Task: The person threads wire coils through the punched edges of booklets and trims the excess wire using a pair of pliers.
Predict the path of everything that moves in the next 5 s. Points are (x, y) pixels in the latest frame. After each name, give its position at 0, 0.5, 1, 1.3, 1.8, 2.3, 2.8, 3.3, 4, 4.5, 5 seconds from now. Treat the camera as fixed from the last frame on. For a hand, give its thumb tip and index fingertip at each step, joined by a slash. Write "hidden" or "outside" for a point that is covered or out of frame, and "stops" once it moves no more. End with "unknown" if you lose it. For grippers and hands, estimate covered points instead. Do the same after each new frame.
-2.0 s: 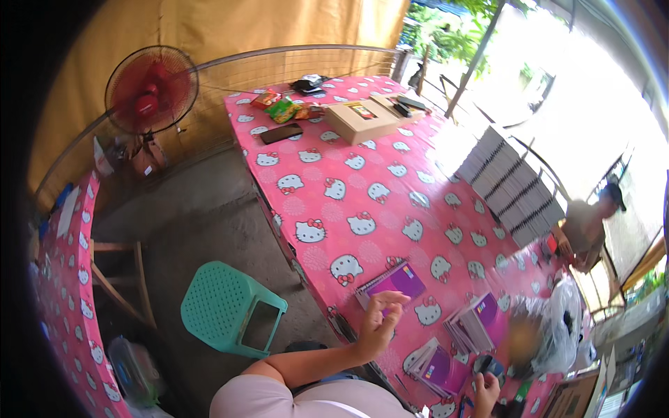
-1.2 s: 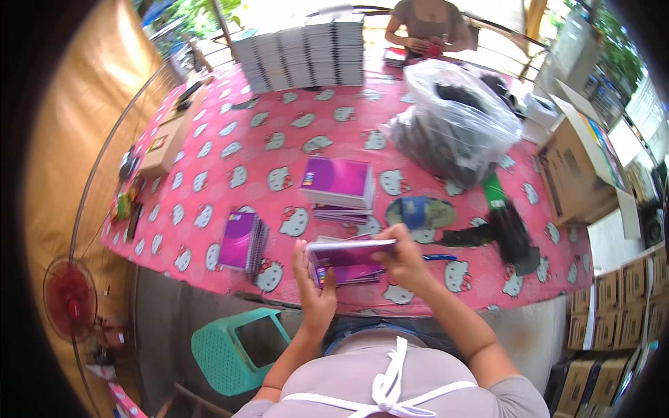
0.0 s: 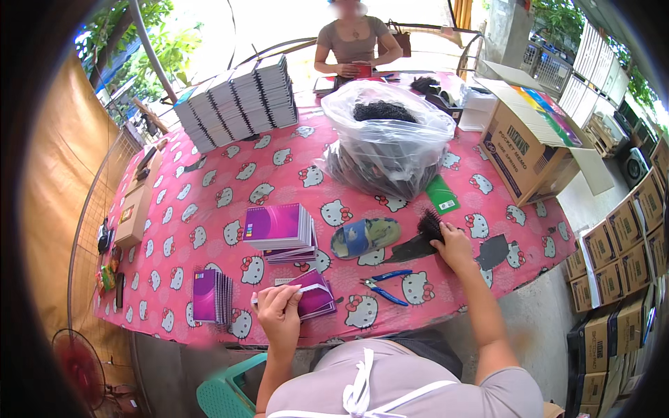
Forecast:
purple booklet: (295, 295) (299, 292) (307, 283) (308, 276) (314, 273) (312, 278) (309, 279) (305, 278) (311, 278) (303, 292) (315, 286)
blue slide sandal: (365, 237) (365, 237) (365, 237) (365, 237) (365, 237) (365, 237) (365, 237) (365, 237) (367, 232) (341, 255) (330, 250)
black wire coil: hidden hidden hidden (422, 230) (339, 262) (326, 276) (318, 279) (311, 279) (324, 283) (317, 291) (328, 287)
left hand: (301, 292)/(299, 287) (305, 293)/(302, 290) (309, 285)/(307, 282) (313, 282)/(307, 277) (315, 281)/(309, 278) (317, 284)/(310, 280) (314, 287)/(308, 278) (311, 288)/(306, 279) (315, 289)/(305, 280) (310, 300)/(298, 289) (307, 297)/(292, 284)
right hand: (431, 246)/(444, 218) (443, 242)/(455, 212) (424, 239)/(428, 229) (428, 232)/(432, 219) (347, 257)/(344, 250) (328, 273)/(326, 270) (320, 280)/(318, 269) (313, 282)/(315, 276) (386, 245)/(379, 222) (343, 258)/(339, 246) (340, 257)/(333, 246)

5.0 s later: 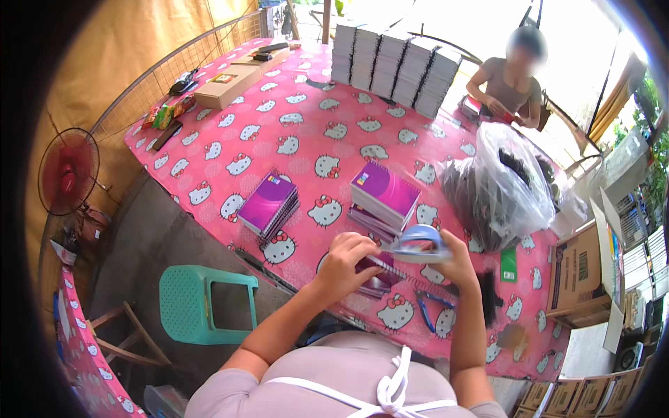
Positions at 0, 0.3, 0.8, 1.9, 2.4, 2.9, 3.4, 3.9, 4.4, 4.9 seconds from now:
purple booklet: (376, 263) (372, 262) (377, 262) (375, 265) (371, 264) (382, 268) (377, 266) (382, 265) (389, 272) (374, 267)
blue slide sandal: (418, 245) (424, 255) (429, 247) (433, 259) (433, 259) (425, 255) (443, 259) (409, 246) (432, 251) (435, 258)
black wire coil: (403, 276) (391, 269) (404, 264) (393, 266) (380, 263) (395, 270) (386, 267) (386, 264) (396, 269) (378, 264)
left hand: (376, 270)/(376, 251) (366, 260)/(363, 244) (368, 258)/(363, 249) (373, 264)/(368, 251) (374, 267)/(369, 257) (381, 268)/(378, 258) (378, 269)/(377, 255) (364, 260)/(366, 249) (362, 258)/(367, 249) (369, 263)/(374, 256)
right hand: (424, 257)/(426, 244) (415, 255)/(418, 234) (444, 265)/(449, 247) (386, 269)/(395, 259) (382, 264)/(389, 264) (435, 279)/(446, 259) (423, 264)/(428, 251) (413, 260)/(416, 238) (450, 264)/(459, 251) (388, 269)/(392, 265)

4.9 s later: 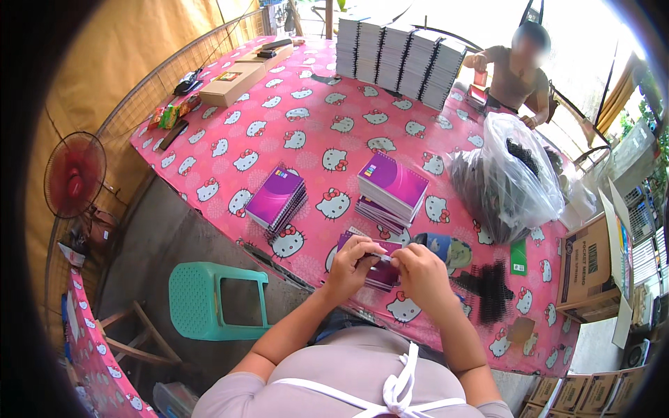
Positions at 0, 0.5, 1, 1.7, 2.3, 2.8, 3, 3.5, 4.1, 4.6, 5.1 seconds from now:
purple booklet: (380, 261) (372, 259) (369, 255) (363, 261) (339, 328) (278, 292) (256, 283) (241, 268) (281, 197) (287, 198) (271, 196)
black wire coil: (385, 258) (374, 255) (371, 249) (370, 256) (353, 320) (318, 293) (294, 284) (264, 256) (301, 208) (307, 210) (284, 206)
left hand: (376, 258)/(381, 250) (373, 262)/(373, 242) (362, 258)/(366, 246) (364, 260)/(365, 250) (346, 299)/(357, 297) (313, 285)/(308, 279) (287, 276)/(284, 268) (250, 247)/(250, 236) (266, 200)/(271, 192) (263, 196)/(270, 196) (277, 214)/(254, 198)
right hand: (394, 263)/(399, 259) (382, 282)/(394, 264) (373, 275)/(384, 256) (369, 261)/(375, 246) (351, 296)/(346, 288) (312, 277)/(320, 281) (287, 267)/(293, 267) (256, 264)/(257, 256) (295, 181)/(301, 174) (312, 167)/(317, 174) (419, 241)/(433, 235)

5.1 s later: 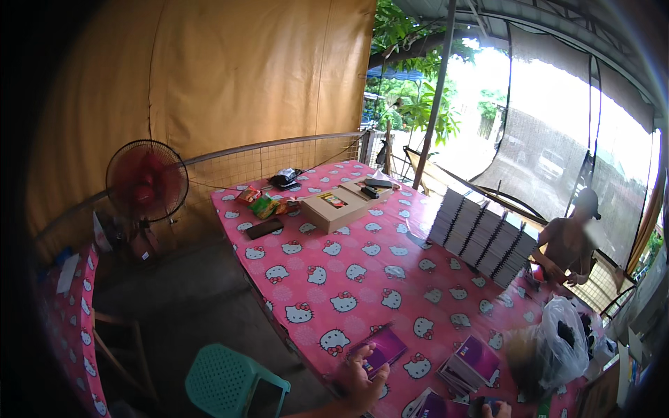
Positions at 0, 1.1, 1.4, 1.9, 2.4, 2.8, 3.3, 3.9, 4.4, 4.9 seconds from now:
left hand: (385, 368)/(368, 349) (422, 400)/(410, 393) (427, 405)/(417, 393) (446, 415)/(451, 393) (454, 412)/(454, 409) (459, 414)/(457, 410) outside/(459, 416) outside/(460, 413) outside/(459, 413) outside/(453, 415)
right hand: (482, 401)/(492, 397) (449, 406)/(448, 404) (444, 407)/(452, 405) (450, 416)/(455, 406) (506, 417)/(517, 417) outside (473, 409)/(475, 405) (469, 417)/(468, 415) outside/(473, 416) (487, 414)/(497, 399)

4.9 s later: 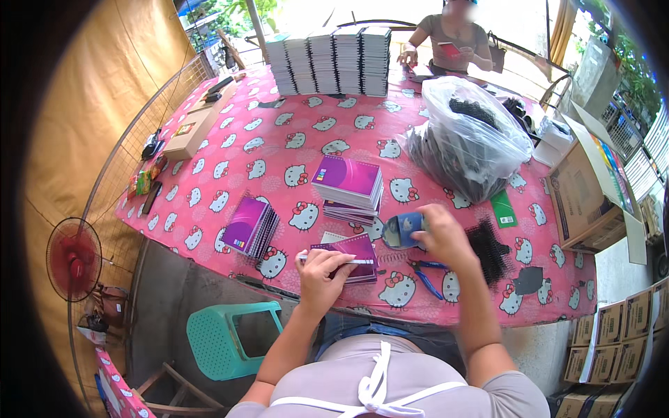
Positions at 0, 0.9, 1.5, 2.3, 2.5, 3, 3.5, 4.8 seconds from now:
purple booklet: (337, 260) (350, 257) (360, 257) (363, 253) (368, 252) (356, 265) (340, 272) (283, 263)
blue slide sandal: (410, 229) (399, 237) (383, 226) (423, 197) (422, 212) stops
black wire coil: (383, 258) (378, 264) (377, 258) (368, 247) (372, 246) (358, 256) (341, 263) (282, 252)
left hand: (355, 266)/(352, 256) (370, 270)/(361, 258) (353, 253)/(341, 236) (334, 253)/(332, 238) (342, 251)/(339, 236) (354, 258)/(353, 246) (351, 264)/(351, 252) (293, 258)/(291, 256)
right hand: (412, 238)/(414, 216) (410, 245)/(404, 229) (401, 235)/(398, 221) (424, 219)/(430, 202) (433, 227)/(439, 207) (365, 253)/(366, 245) (351, 263)/(356, 248) (296, 246)/(288, 244)

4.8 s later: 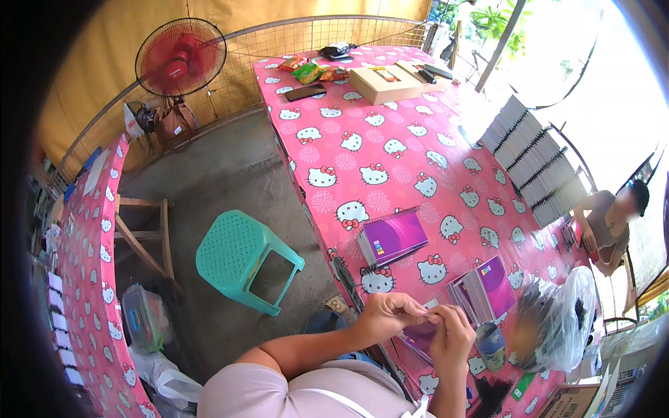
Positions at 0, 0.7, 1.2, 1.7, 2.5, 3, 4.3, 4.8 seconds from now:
purple booklet: (422, 324) (396, 235) stops
stack of unbound purple booklets: (420, 341) (420, 341) (420, 341) (426, 335) (436, 326) (431, 334) (434, 336) (511, 279)
black wire coil: (429, 315) (406, 253) stops
left hand: (421, 316)/(422, 314) (354, 213)/(369, 212) (356, 216)/(365, 218) (421, 319)/(410, 305) (436, 325)/(430, 298) (436, 332)/(428, 299) (416, 345)/(435, 304) (523, 271)/(497, 262)
right hand: (436, 315)/(435, 309) (435, 228)/(439, 223) (437, 258)/(451, 249) (452, 346)/(443, 347) (436, 339)/(436, 335) (432, 351)/(443, 336) (422, 355)/(460, 335) (524, 282)/(520, 292)

